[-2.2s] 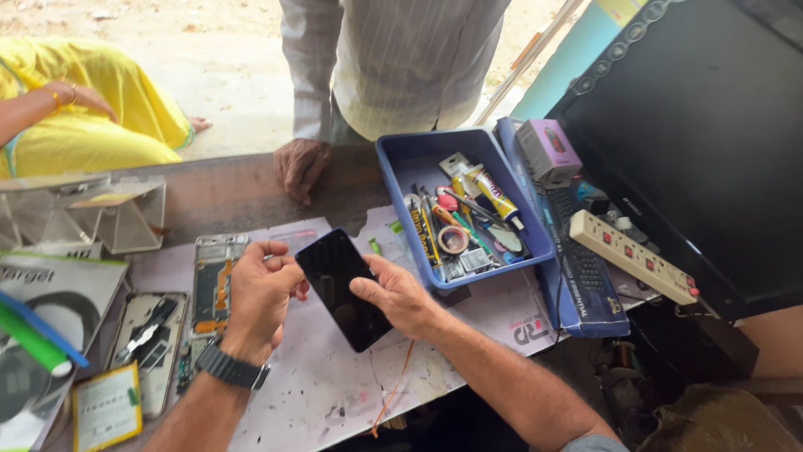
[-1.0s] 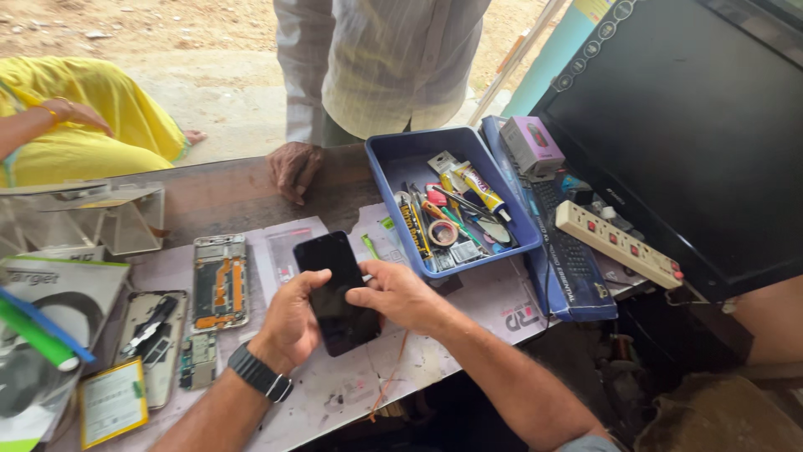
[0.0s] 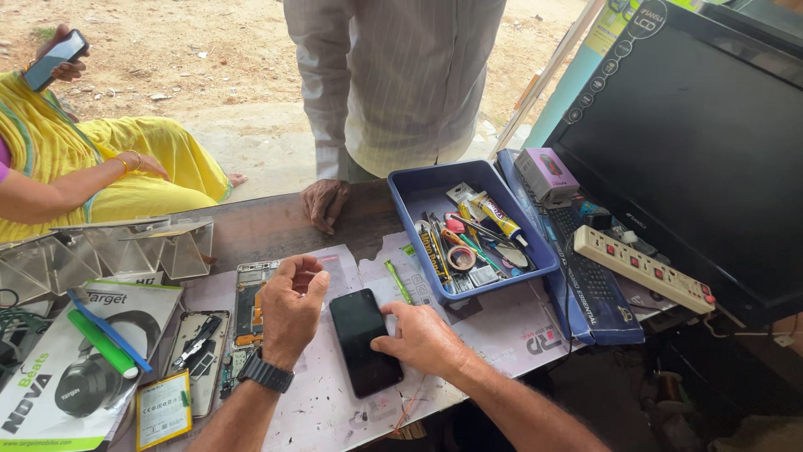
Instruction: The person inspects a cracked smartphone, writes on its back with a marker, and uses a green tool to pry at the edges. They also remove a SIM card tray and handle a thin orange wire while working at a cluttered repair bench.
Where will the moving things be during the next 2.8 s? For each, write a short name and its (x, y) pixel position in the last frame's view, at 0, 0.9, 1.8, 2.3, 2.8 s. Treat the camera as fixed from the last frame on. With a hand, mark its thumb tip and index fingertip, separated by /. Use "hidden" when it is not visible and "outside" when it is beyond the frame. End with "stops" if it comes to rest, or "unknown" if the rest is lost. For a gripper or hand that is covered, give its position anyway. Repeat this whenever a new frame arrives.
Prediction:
right hand: (376, 346)/(385, 312) (389, 346)/(397, 343) (385, 351)/(393, 347) (387, 351)/(395, 349) (409, 375)/(433, 358)

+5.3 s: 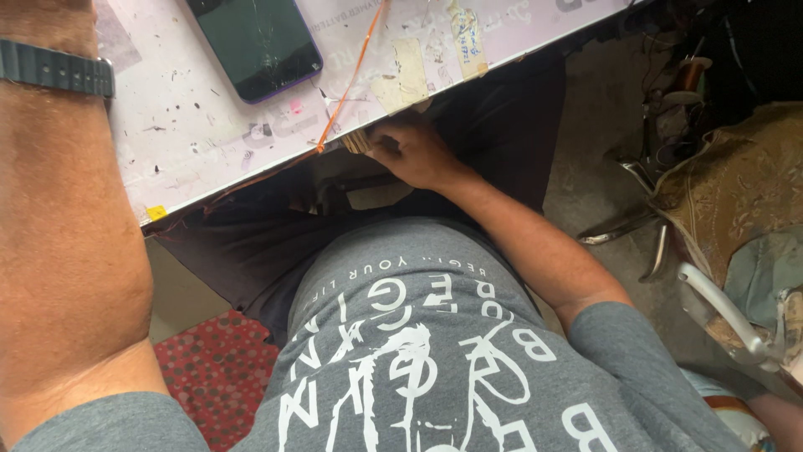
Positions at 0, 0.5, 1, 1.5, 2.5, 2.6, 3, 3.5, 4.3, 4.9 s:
right hand: (368, 148)/(373, 138) (398, 150)/(390, 137) (378, 217)/(364, 180) (409, 42)/(408, 20) outside outside outside outside outside outside

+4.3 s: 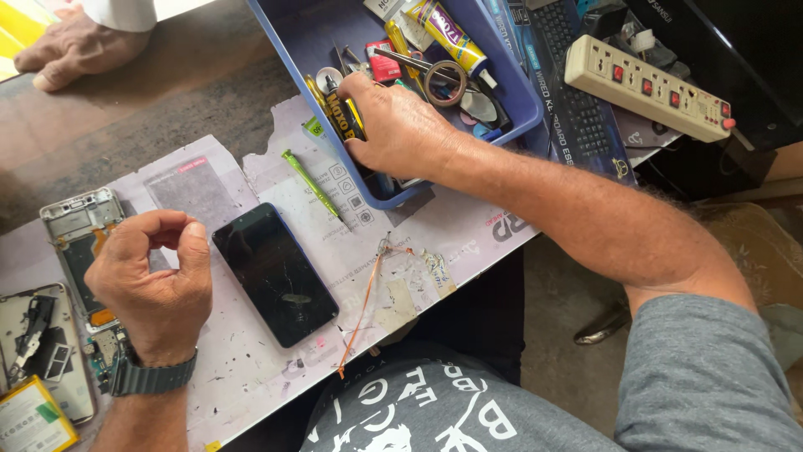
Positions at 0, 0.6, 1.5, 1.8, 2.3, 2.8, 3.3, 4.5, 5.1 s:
small roll of tape: (444, 83) (444, 83) (444, 83) (433, 90) (437, 115) (431, 129) (431, 129) (431, 129) (442, 107)
yellow and purple T-7000 glue tube: (448, 34) (448, 34) (448, 34) (448, 34) (448, 34) (448, 34) (411, 30) (375, 41) (375, 41)
black and yellow Maxo Bond tube: (339, 113) (348, 139) stops
right hand: (350, 142)/(347, 92) (368, 132)/(371, 94) (460, 51)/(458, 35) (438, 78)/(439, 69) (437, 106)/(432, 96) (449, 62)/(457, 45) (437, 63)/(440, 41) (460, 83)/(453, 65) (443, 84)/(440, 74)

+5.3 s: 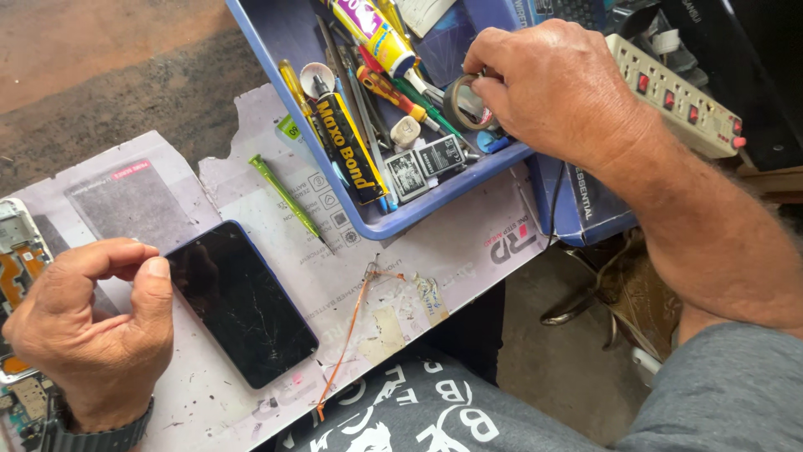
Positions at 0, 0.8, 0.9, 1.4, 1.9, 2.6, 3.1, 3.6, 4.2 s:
green utility knife: hidden hidden hidden hidden hidden outside hidden hidden (392, 329)
thin blue-handled tool: hidden hidden hidden hidden hidden outside outside outside (314, 381)
small roll of tape: (472, 102) hidden hidden hidden hidden (442, 176) stops
black and yellow Maxo Bond tube: (345, 144) (346, 138) (367, 124) (391, 139) (351, 196) stops
left hand: (153, 261)/(140, 262) (155, 267)/(143, 269) (155, 267)/(143, 269) (152, 267)/(146, 271) (136, 343)/(150, 352) (267, 409)/(245, 419) outside unknown
right hand: (474, 80)/(473, 72) (356, 160)/(358, 103) (378, 147)/(377, 83) (396, 145)/(388, 75) (409, 220)/(418, 199) (363, 369)/(331, 337) (326, 421)/(292, 387) (353, 421)/(328, 385) (408, 320)/(397, 279)

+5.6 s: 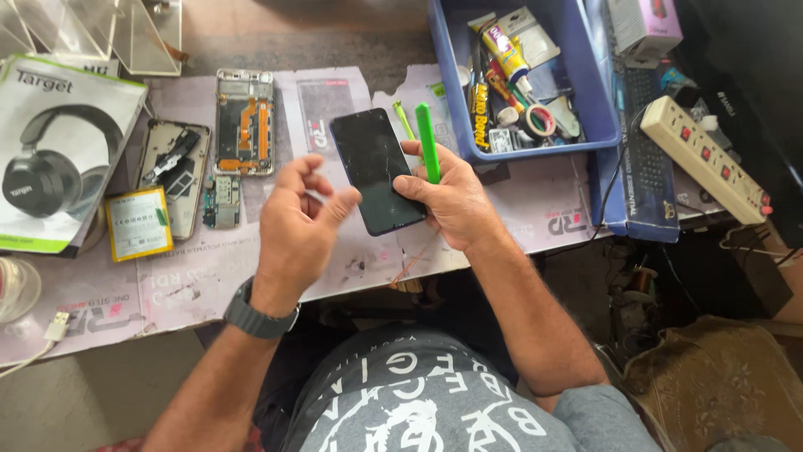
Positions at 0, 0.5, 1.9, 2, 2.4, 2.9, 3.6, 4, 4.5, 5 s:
blue smartphone with cracked screen: (378, 171) (349, 148) (354, 173) (359, 174) (353, 172) stops
green utility knife: (429, 144) (421, 124) (491, 154) (461, 181) (401, 179) (406, 176) (403, 174) (400, 175) stops
left hand: (352, 196)/(329, 164) (340, 133)/(371, 125) (390, 171)/(339, 111) (394, 172)/(342, 112) (389, 166)/(336, 113) (401, 164)/(332, 105) stops
right hand: (399, 182)/(399, 146) (414, 167)/(401, 155) (456, 198)/(454, 117) (434, 186)/(442, 132) (390, 182)/(381, 151) (389, 170)/(383, 146) (387, 166)/(383, 145) (384, 169)/(380, 148) stops

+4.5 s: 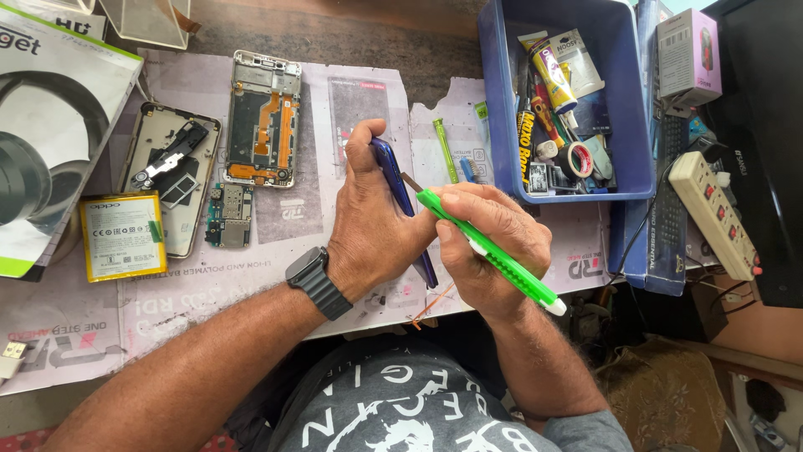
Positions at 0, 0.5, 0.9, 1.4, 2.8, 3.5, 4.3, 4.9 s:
green utility knife: (489, 249) (489, 249) (487, 252) (499, 241) (480, 256) (499, 243) (495, 200) (518, 204)
left hand: (447, 197)/(379, 120) (442, 198)/(378, 121) (443, 197)/(379, 122) (448, 191)/(379, 119) (442, 215)/(385, 141) (444, 217)/(387, 141) (443, 207)/(385, 145) (434, 205)/(385, 135)
right hand: (441, 216)/(448, 193) (440, 215)/(444, 195) (441, 216)/(447, 199) (453, 212)/(456, 188) (426, 208)/(434, 189) (440, 208)/(447, 186) (450, 195)/(447, 182) (465, 197)/(467, 179)

